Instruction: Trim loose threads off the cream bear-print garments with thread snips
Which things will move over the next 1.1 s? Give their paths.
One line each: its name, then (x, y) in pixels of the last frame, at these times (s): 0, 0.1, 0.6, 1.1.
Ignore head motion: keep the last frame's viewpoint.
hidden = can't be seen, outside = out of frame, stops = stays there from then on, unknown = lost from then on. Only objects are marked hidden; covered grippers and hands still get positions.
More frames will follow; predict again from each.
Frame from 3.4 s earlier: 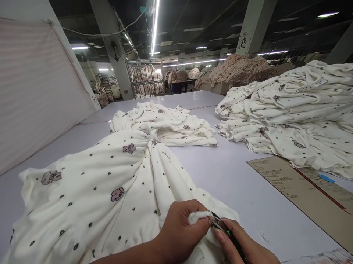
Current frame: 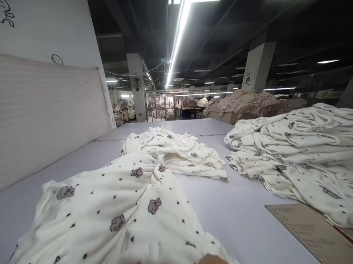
cream bear-print garment: (119, 216) (120, 216) (128, 217) (130, 221)

